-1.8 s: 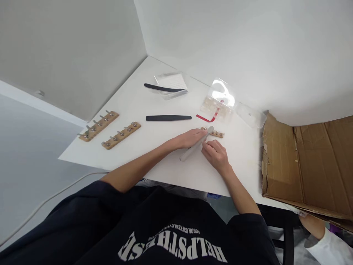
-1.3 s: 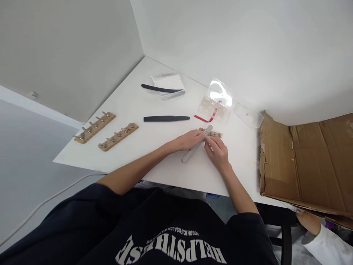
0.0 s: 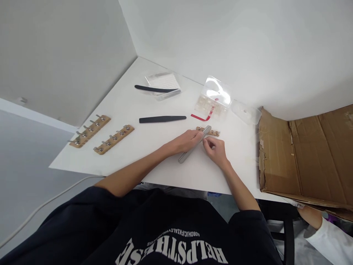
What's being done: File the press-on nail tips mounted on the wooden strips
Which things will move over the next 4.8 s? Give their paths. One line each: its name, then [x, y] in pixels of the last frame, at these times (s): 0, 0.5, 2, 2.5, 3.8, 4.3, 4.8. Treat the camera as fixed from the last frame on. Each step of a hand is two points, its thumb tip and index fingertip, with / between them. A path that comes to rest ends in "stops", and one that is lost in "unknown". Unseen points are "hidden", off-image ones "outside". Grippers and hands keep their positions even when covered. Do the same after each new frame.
left hand: [204, 133]/[197, 142] [203, 134]/[196, 142] [205, 135]/[203, 141] [205, 135]/[202, 142] [208, 142]/[201, 148] [207, 139]/[202, 148] [206, 135]/[202, 145]

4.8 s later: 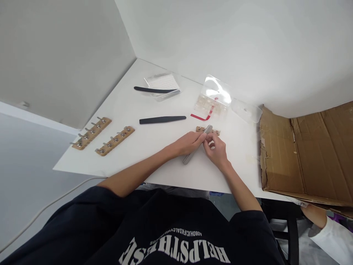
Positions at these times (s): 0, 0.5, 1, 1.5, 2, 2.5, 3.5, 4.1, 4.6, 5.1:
gray nail file: [198, 144] [198, 144] [198, 144] [198, 144] [198, 143] [197, 140] hidden [183, 135] stops
small translucent nail tip: [206, 138] [207, 139] [205, 139] [206, 137] [205, 140] [211, 132] [214, 133] [209, 135] [218, 132] [212, 131]
right hand: [204, 141]/[206, 142] [205, 143]/[203, 143] [203, 141]/[204, 146] [204, 140]/[204, 145] [203, 141]/[202, 146] [212, 133]/[212, 138] [216, 132]/[215, 137] [210, 135]/[211, 141] [220, 128]/[218, 135] [216, 133]/[211, 132]

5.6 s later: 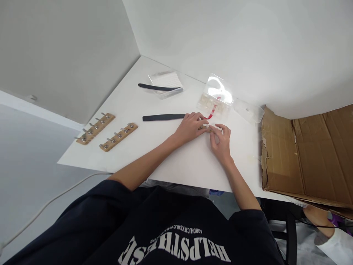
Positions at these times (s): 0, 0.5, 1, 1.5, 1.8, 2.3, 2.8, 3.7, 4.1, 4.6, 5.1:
left hand: [207, 128]/[207, 125] [206, 128]/[206, 126] [207, 128]/[206, 127] [206, 128]/[207, 126] [206, 128]/[207, 126] [205, 117]/[206, 114] [213, 111]/[212, 114] [209, 111]/[209, 112] [210, 111]/[209, 112] [211, 108]/[210, 109] [211, 112]/[209, 115]
right hand: [213, 133]/[209, 126] [215, 134]/[206, 126] [216, 135]/[207, 124] [217, 134]/[205, 127] [216, 134]/[205, 127] [233, 130]/[229, 117] [236, 127]/[233, 116] [234, 127]/[231, 118] stops

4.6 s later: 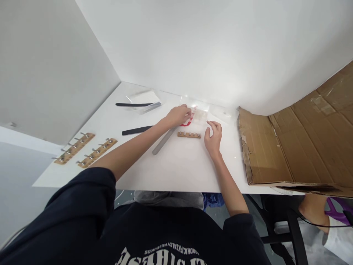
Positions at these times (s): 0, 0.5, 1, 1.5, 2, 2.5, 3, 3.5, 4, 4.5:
straight black nail file: [142, 130] [142, 130] [142, 130] [142, 130] [142, 130] [142, 130] [142, 130] [143, 130] [150, 130] [161, 137]
small translucent nail tip: hidden hidden hidden [193, 117] [195, 129] [192, 133] stops
left hand: [189, 116]/[189, 117] [190, 119]/[190, 123] [189, 119]/[190, 120] [194, 118]/[192, 118] [197, 126]/[193, 127] [193, 131]/[189, 131] [193, 133]/[190, 133] [160, 128]/[161, 125] [166, 125]/[165, 123] [174, 121]/[180, 127]
right hand: [210, 129]/[206, 122] [209, 129]/[205, 122] [209, 129]/[205, 122] [208, 129]/[205, 122] [196, 132]/[194, 125] [191, 134]/[192, 133] [190, 135]/[192, 134] [194, 133]/[198, 134] [195, 131]/[199, 134] [193, 133]/[195, 134]

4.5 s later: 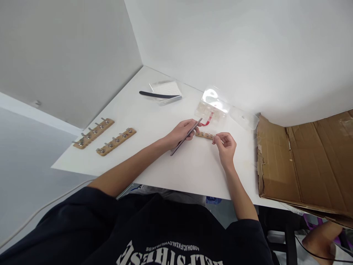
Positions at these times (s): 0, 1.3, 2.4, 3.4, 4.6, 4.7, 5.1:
straight black nail file: [186, 137] [191, 146] [190, 148] stops
small translucent nail tip: [215, 137] [208, 139] [206, 141] [206, 142] [206, 142] [208, 140] [205, 142]
left hand: [198, 121]/[201, 127] [208, 134]/[210, 139] [209, 133]/[208, 142] [206, 133]/[208, 142] [208, 133]/[205, 143] stops
right hand: [216, 136]/[217, 138] [208, 143]/[206, 142] stops

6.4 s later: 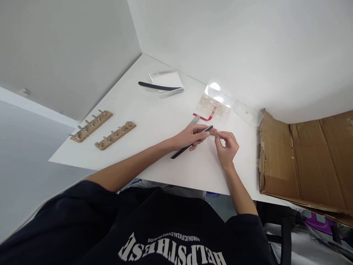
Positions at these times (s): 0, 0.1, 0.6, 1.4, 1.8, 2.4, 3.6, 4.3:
straight black nail file: [192, 143] [192, 142] [194, 142] [195, 141] [193, 144] [194, 144] [193, 145] [178, 121]
small translucent nail tip: [216, 133] [216, 133] [216, 134] [215, 135] [211, 137] [209, 138] [212, 135] [217, 134]
left hand: [211, 133]/[217, 133] [211, 134]/[216, 132] [211, 138]/[217, 133] [209, 138]/[216, 132] [207, 135]/[214, 133] [207, 135]/[214, 133] [207, 136]/[215, 134] [189, 112]/[193, 112]
right hand: [218, 135]/[216, 135] [218, 135]/[217, 134] [218, 135]/[217, 134] [218, 136]/[217, 135] [213, 139]/[210, 138] [211, 139]/[209, 139] [213, 139]/[211, 139] [219, 135]/[219, 135]

